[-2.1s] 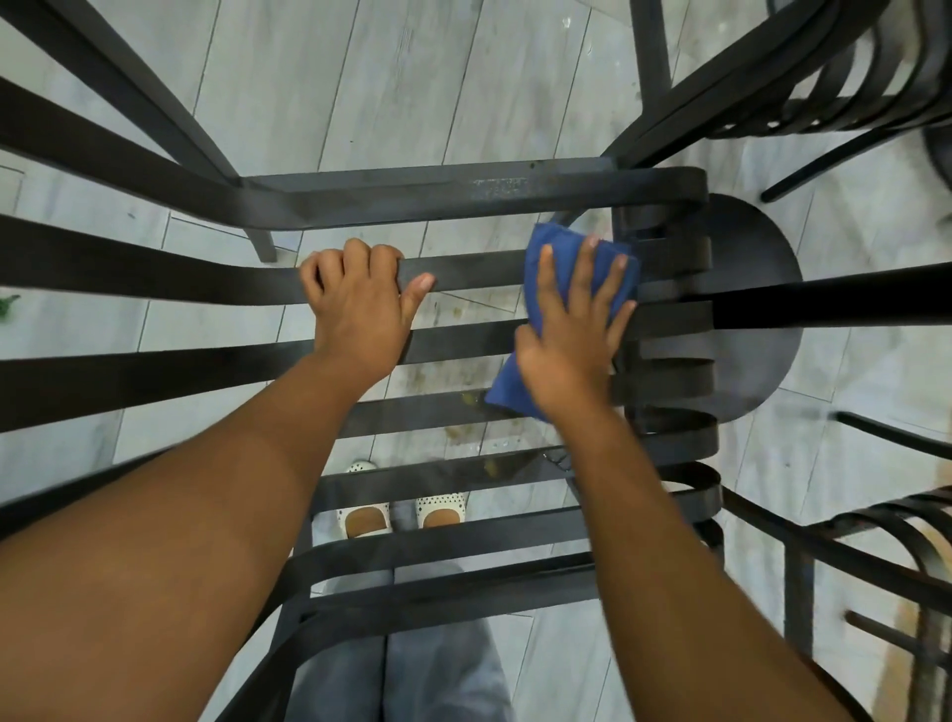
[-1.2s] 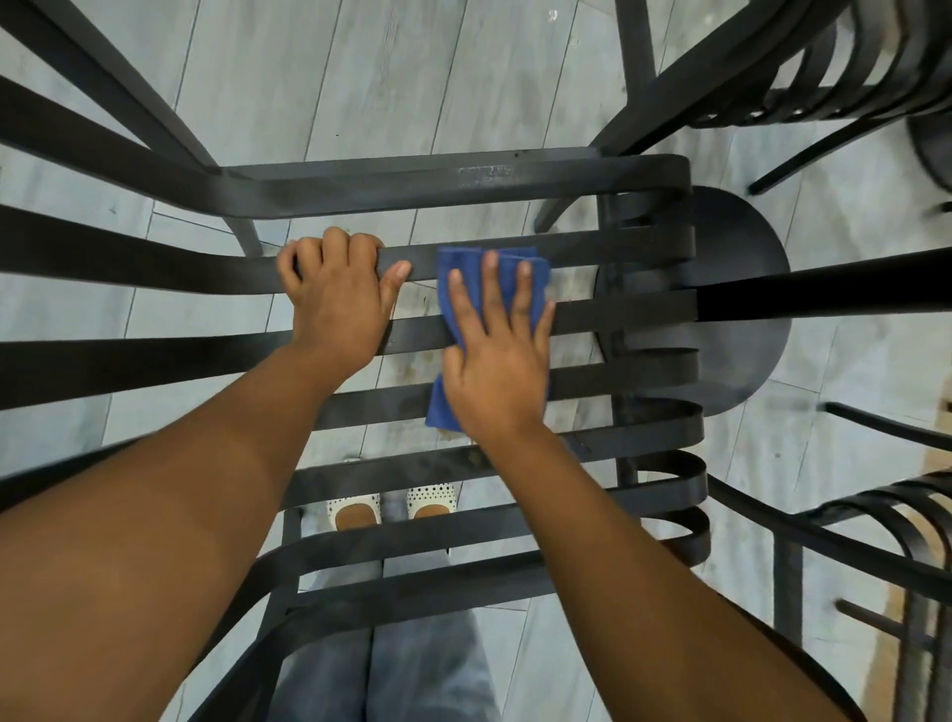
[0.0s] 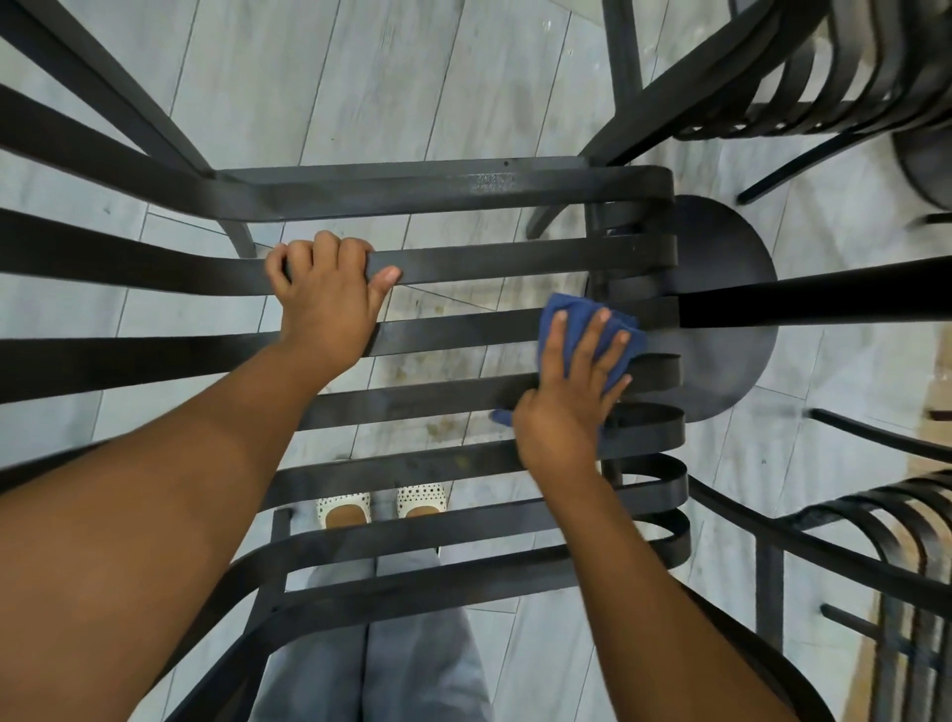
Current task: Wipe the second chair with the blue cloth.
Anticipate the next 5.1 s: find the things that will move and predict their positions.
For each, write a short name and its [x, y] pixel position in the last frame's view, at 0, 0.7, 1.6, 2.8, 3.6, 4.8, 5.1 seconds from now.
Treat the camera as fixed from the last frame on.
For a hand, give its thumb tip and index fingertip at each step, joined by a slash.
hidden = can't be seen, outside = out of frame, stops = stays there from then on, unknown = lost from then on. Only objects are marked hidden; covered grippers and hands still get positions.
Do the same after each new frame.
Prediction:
blue cleaning cloth: [580, 362] [487, 359] [483, 368] [346, 379] [315, 398] [491, 461] [474, 474]
left hand: [383, 261]/[350, 251] [549, 343]/[518, 305] [520, 333]/[508, 312] [381, 366]/[380, 313] [288, 442]/[282, 391] [399, 474]/[370, 456] [400, 470]/[362, 470]
right hand: [534, 385]/[568, 304] [547, 257]/[549, 238] [564, 247]/[560, 241] [563, 247]/[560, 239] [341, 416]/[347, 365] [453, 457]/[454, 391] [446, 478]/[438, 410]

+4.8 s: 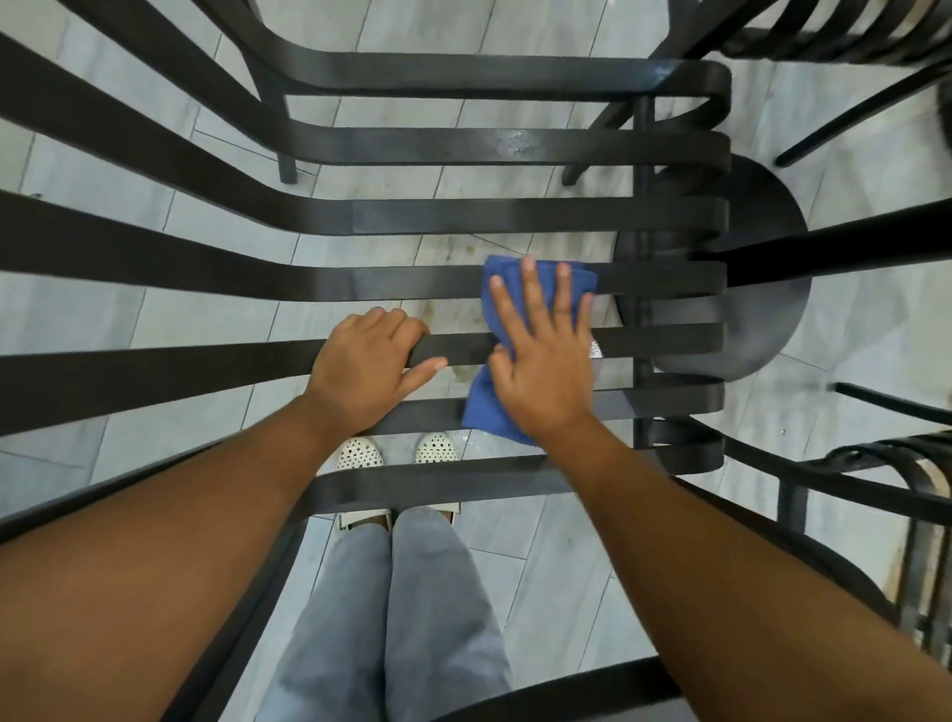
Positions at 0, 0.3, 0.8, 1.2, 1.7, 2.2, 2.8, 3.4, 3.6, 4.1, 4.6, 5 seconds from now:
blue cleaning cloth: [531, 345] [513, 359] [536, 356] [631, 345] [652, 348] [625, 352] [655, 414] [627, 393] [522, 409] [487, 420] [395, 422] [497, 423]
left hand: [440, 350]/[410, 340] [441, 346]/[403, 350] [480, 333]/[441, 348] [481, 331]/[443, 342] [504, 358]/[463, 338] [502, 359]/[464, 339] [488, 361]/[459, 337] [488, 351]/[468, 328] [476, 377]/[465, 326] [543, 398]/[512, 336] [433, 381]/[379, 336] [529, 428]/[518, 353]
right hand: [494, 339]/[498, 274] [485, 360]/[481, 294] [497, 343]/[517, 288] [602, 323]/[651, 280] [625, 324]/[671, 282] [594, 337]/[628, 287] [625, 416]/[639, 341] [594, 371]/[636, 328] [475, 393]/[507, 337] [587, 360]/[605, 315] [570, 348]/[604, 308] [556, 383]/[585, 303]

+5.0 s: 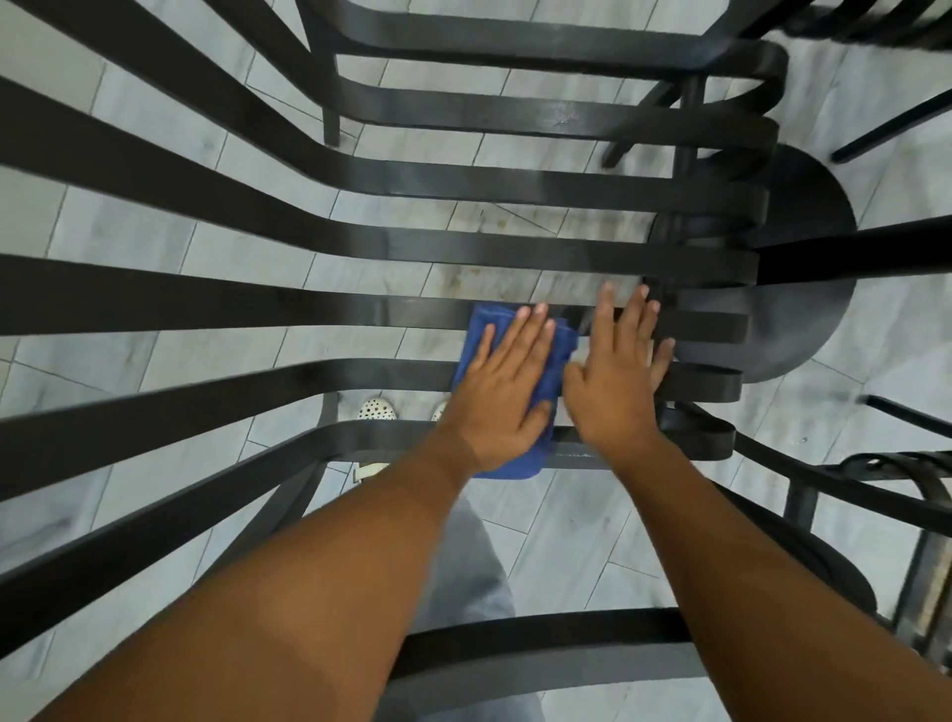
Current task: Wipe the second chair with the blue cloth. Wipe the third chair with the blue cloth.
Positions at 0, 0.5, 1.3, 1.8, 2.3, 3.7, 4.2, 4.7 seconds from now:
blue cleaning cloth: [510, 387] [425, 377] [342, 452] [344, 392] [369, 360] outside outside outside
left hand: [540, 395]/[537, 322] [394, 359]/[394, 319] [327, 350]/[354, 309] [327, 344]/[375, 189] [297, 258]/[383, 30] outside outside outside
right hand: [571, 354]/[608, 277] [391, 427]/[376, 352] [340, 381]/[341, 376] [337, 362]/[447, 336] [335, 356]/[515, 277] outside outside outside

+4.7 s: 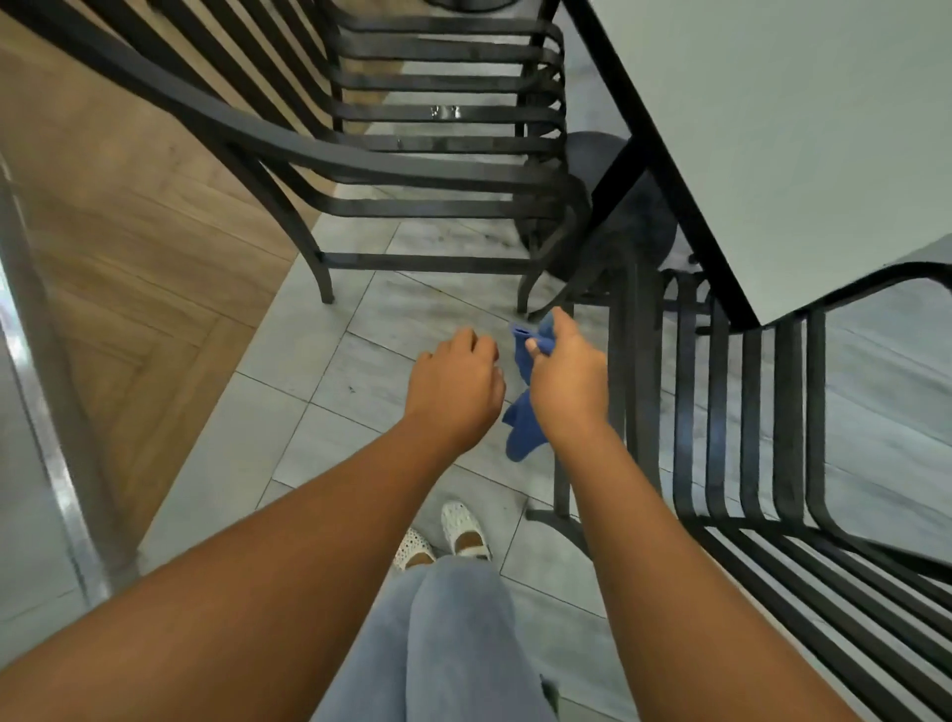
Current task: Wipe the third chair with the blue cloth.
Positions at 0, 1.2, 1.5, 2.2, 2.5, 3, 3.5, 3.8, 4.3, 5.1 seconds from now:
blue cleaning cloth: [528, 390] [402, 53] [378, 23] outside [388, 35] [393, 43] [446, 47] [461, 41] [461, 42] [517, 51]
left hand: [496, 354]/[488, 341] [365, 28]/[360, 26] [344, 13]/[342, 12] [367, 9]/outside [362, 37]/outside [369, 35]/[362, 21] [393, 48]/[391, 53] [394, 47]/[390, 58] [414, 51]/[412, 53] [415, 50]/[411, 52]
right hand: [543, 341]/[551, 310] [400, 8]/outside [377, 6]/outside outside [368, 44]/outside [365, 48]/[368, 16] [415, 39]/[441, 14] [432, 33]/[451, 13] [431, 34]/[453, 11] [502, 44]/[525, 17]

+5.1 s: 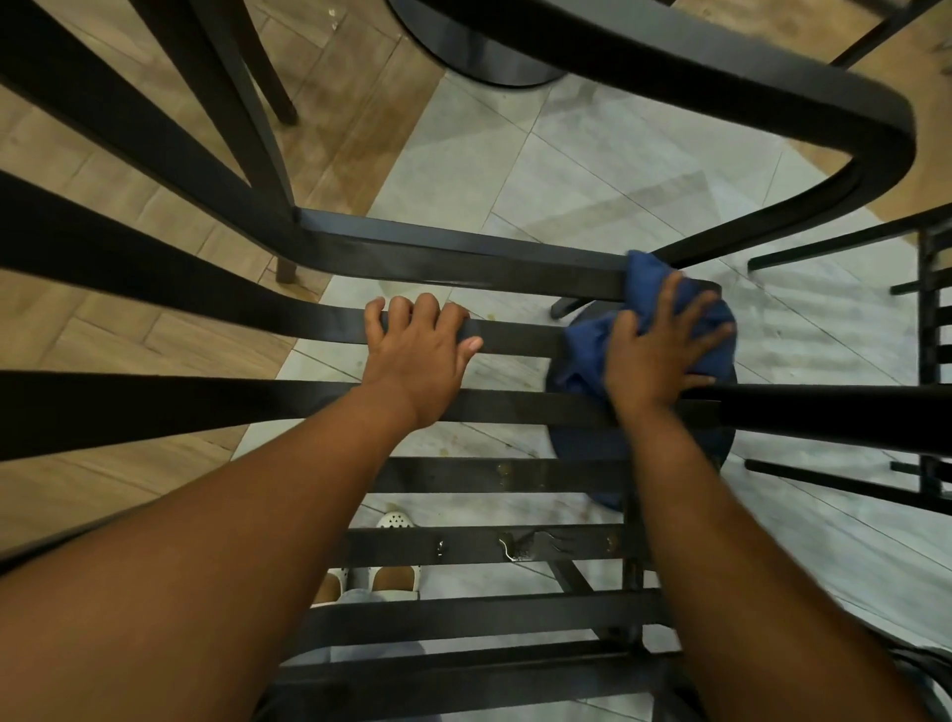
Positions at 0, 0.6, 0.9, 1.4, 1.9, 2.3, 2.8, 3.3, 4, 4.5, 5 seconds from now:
blue cleaning cloth: [654, 330] [527, 403] [662, 420] [519, 415] [612, 421] [670, 430] [545, 426] [373, 410] [367, 469] [524, 519] [443, 502]
left hand: [475, 331]/[458, 304] [470, 332]/[456, 306] [472, 331]/[455, 306] [467, 331]/[450, 308] [468, 333]/[450, 304] [472, 328]/[454, 295] [594, 477]/[579, 401] [413, 417]/[379, 357] [377, 513]/[375, 421] [558, 555]/[544, 499] [504, 502]/[468, 441]
right hand: [628, 311]/[676, 272] [478, 406]/[514, 320] [624, 415]/[672, 344] [485, 429]/[506, 348] [574, 415]/[629, 353] [651, 414]/[701, 357] [623, 431]/[649, 371] [595, 433]/[634, 381] [588, 438]/[631, 378] [587, 437]/[634, 379] [579, 436]/[628, 379]

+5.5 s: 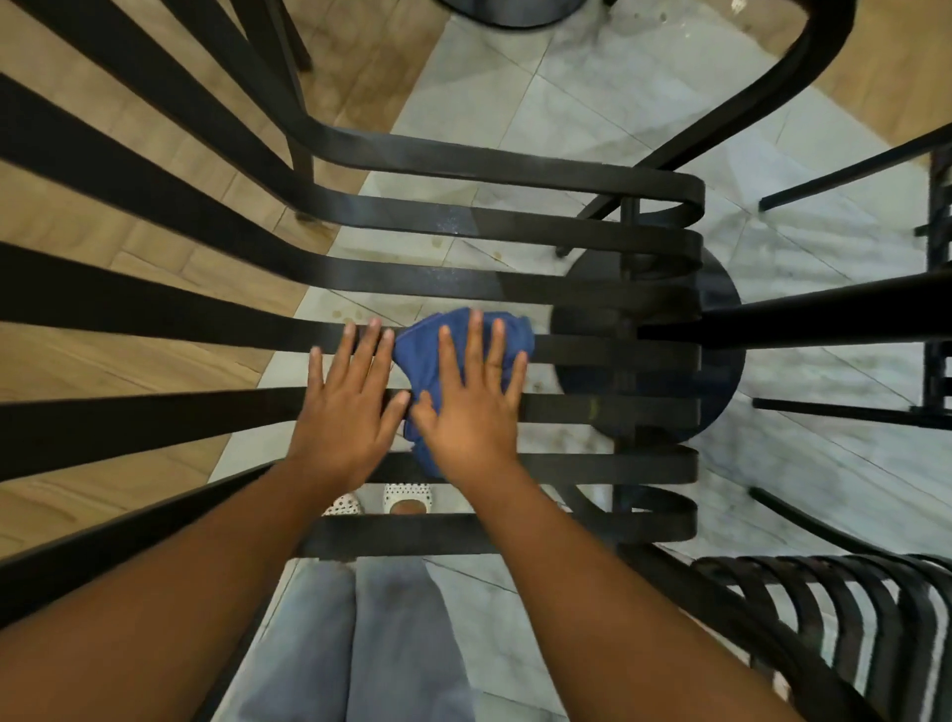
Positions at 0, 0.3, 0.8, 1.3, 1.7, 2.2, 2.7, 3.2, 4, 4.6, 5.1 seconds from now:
blue cleaning cloth: [461, 375] [489, 381] [568, 387] [592, 389] [638, 391] [573, 440] [518, 449] [489, 433] [384, 456] [375, 504] [460, 494]
left hand: [403, 388]/[383, 328] [411, 392]/[400, 342] [492, 406]/[496, 356] [490, 412]/[475, 390] [493, 411]/[491, 371] [467, 427]/[486, 372] [486, 445]/[487, 392] [536, 466]/[528, 399] [348, 448]/[351, 392] [334, 441]/[349, 408] [384, 470]/[394, 437]
right hand: [416, 380]/[449, 316] [447, 395]/[462, 323] [513, 366]/[572, 329] [544, 370]/[587, 323] [608, 393]/[632, 328] [529, 459]/[566, 378] [440, 461]/[495, 388] [561, 440]/[576, 378] [358, 519]/[361, 409] [330, 547]/[333, 444] [444, 549]/[446, 441]

